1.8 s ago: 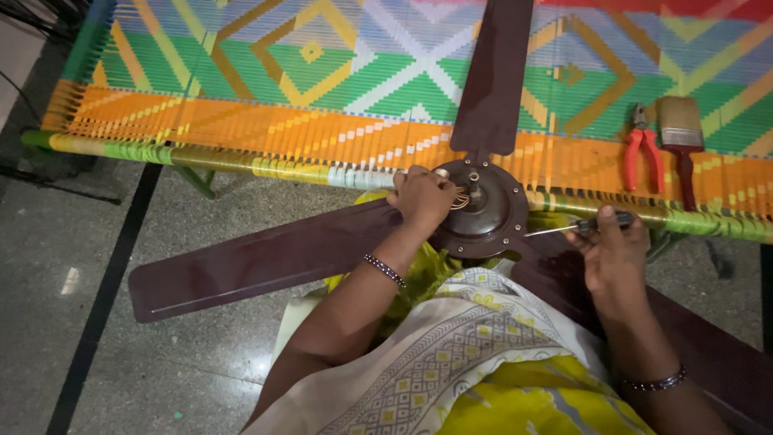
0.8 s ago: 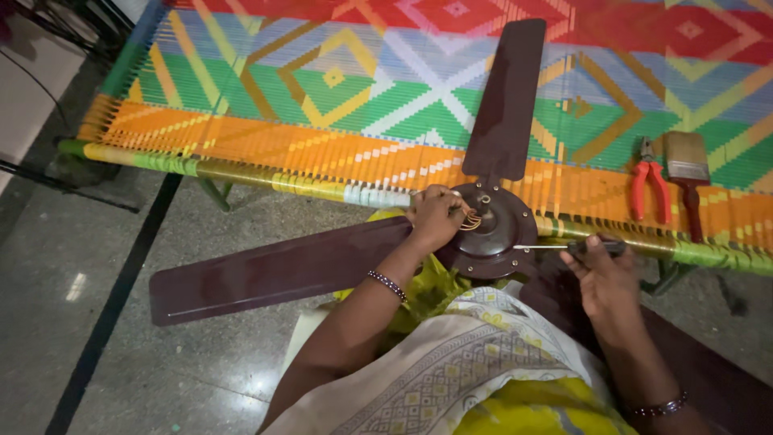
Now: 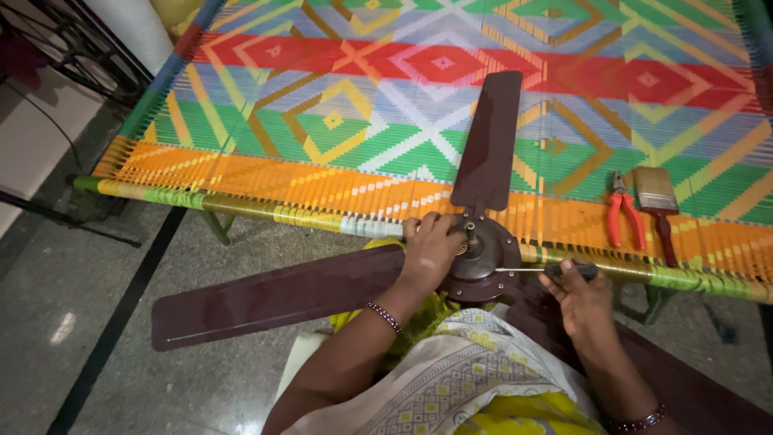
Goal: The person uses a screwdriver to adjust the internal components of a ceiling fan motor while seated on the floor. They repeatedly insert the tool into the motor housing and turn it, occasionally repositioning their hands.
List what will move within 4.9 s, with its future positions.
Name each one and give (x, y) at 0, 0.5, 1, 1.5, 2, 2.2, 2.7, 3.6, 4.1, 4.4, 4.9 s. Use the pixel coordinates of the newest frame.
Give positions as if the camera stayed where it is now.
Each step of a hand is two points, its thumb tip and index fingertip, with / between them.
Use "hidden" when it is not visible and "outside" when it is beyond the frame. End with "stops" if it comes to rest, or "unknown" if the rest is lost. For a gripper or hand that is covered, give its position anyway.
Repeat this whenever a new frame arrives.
black-handled screwdriver: (548, 271) (549, 271) (549, 274) (551, 271) (548, 273) (547, 269) (549, 265) (536, 252) (531, 267) (511, 260) (500, 251)
left hand: (456, 244)/(462, 239) (454, 251)/(461, 245) (454, 250)/(458, 242) (459, 249)/(460, 241) (463, 248)/(461, 239) (463, 247)/(462, 240) (450, 230)/(468, 207) (459, 227)/(471, 213) (440, 245)/(439, 233) (444, 238)/(444, 229) (449, 242)/(453, 236)
right hand: (567, 265)/(573, 259) (569, 263)/(573, 260) (569, 267)/(574, 262) (570, 269)/(578, 256) (567, 264)/(579, 252) (567, 262)/(578, 253) (571, 261)/(587, 254) (548, 262)/(545, 257) (517, 275)/(515, 261) (497, 265)/(495, 253) (486, 246)/(485, 237)

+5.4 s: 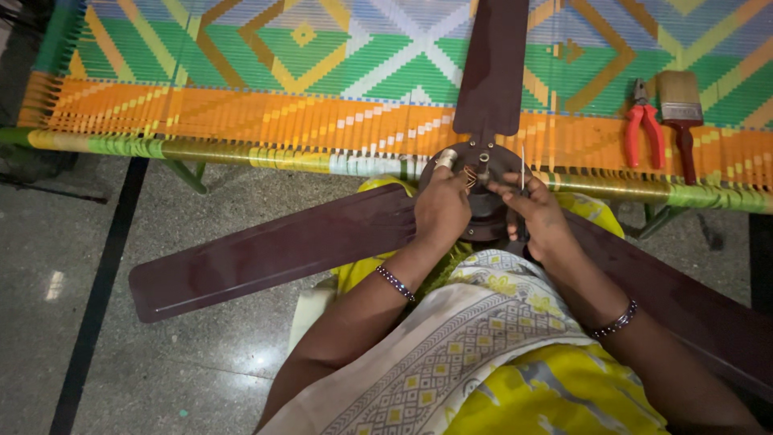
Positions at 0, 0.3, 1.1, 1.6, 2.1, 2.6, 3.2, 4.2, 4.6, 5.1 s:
black-handled screwdriver: (523, 197) (532, 197) (537, 207) (540, 204) (534, 212) (530, 210) (528, 211) stops
left hand: (463, 190)/(468, 181) (467, 188)/(467, 181) (479, 181)/(475, 183) (482, 183)/(479, 176) (482, 181)/(480, 173) (477, 182)/(480, 173) (472, 184)/(481, 174) (479, 179)/(478, 172) stops
right hand: (507, 197)/(507, 182) (517, 201)/(516, 184) (527, 213)/(522, 198) (534, 215)/(544, 198) (529, 219)/(532, 201) (529, 218)/(530, 202) stops

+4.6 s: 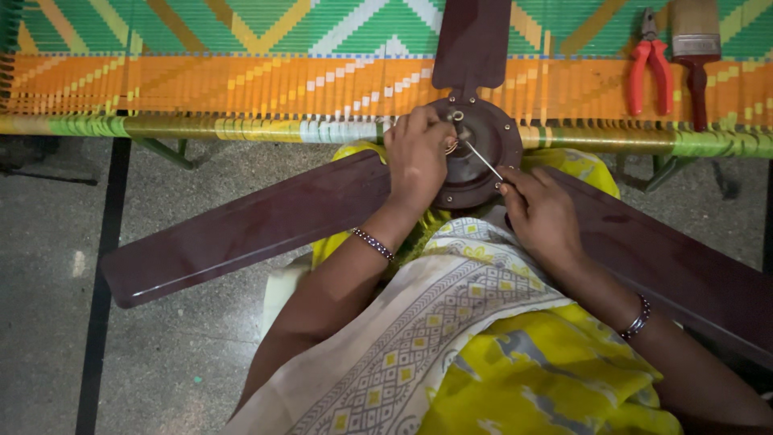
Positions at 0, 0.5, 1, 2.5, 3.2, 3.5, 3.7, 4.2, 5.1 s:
black-handled screwdriver: (504, 181) (504, 183) (504, 183) (507, 176) (504, 175) (506, 169) (503, 175) (508, 168) (559, 142)
right hand: (504, 189)/(502, 171) (504, 191)/(503, 171) (501, 191)/(502, 171) (512, 190)/(521, 171) (520, 194)/(532, 169) (521, 192)/(529, 174) (518, 200)/(511, 192) (521, 188)/(536, 171) (595, 150)/(632, 123)

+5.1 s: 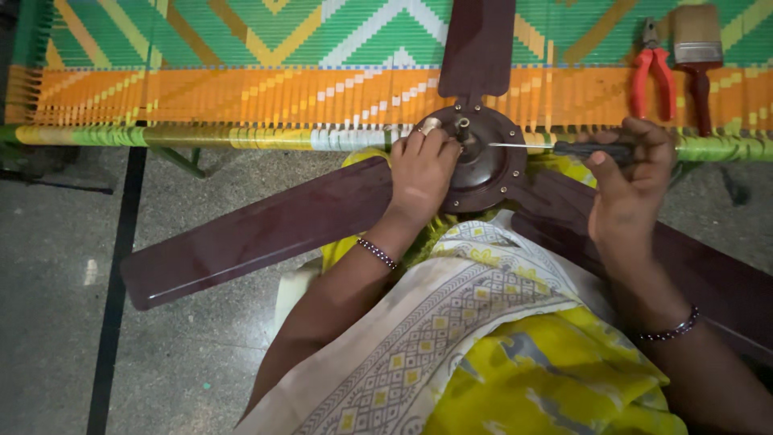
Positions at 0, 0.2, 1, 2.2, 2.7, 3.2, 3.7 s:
black-handled screwdriver: (557, 147) (555, 147) (549, 147) (574, 146) (595, 139) (601, 149) (604, 149)
left hand: (449, 157)/(456, 148) (450, 158)/(454, 145) (454, 146)/(451, 137) (468, 391)/(491, 386) outside outside outside/(45, 432)
right hand: (592, 155)/(627, 128) (592, 153)/(625, 126) (587, 149)/(621, 124) (618, 137)/(629, 117) (641, 127)/(651, 108) (652, 128)/(650, 115) (676, 116)/(666, 102)

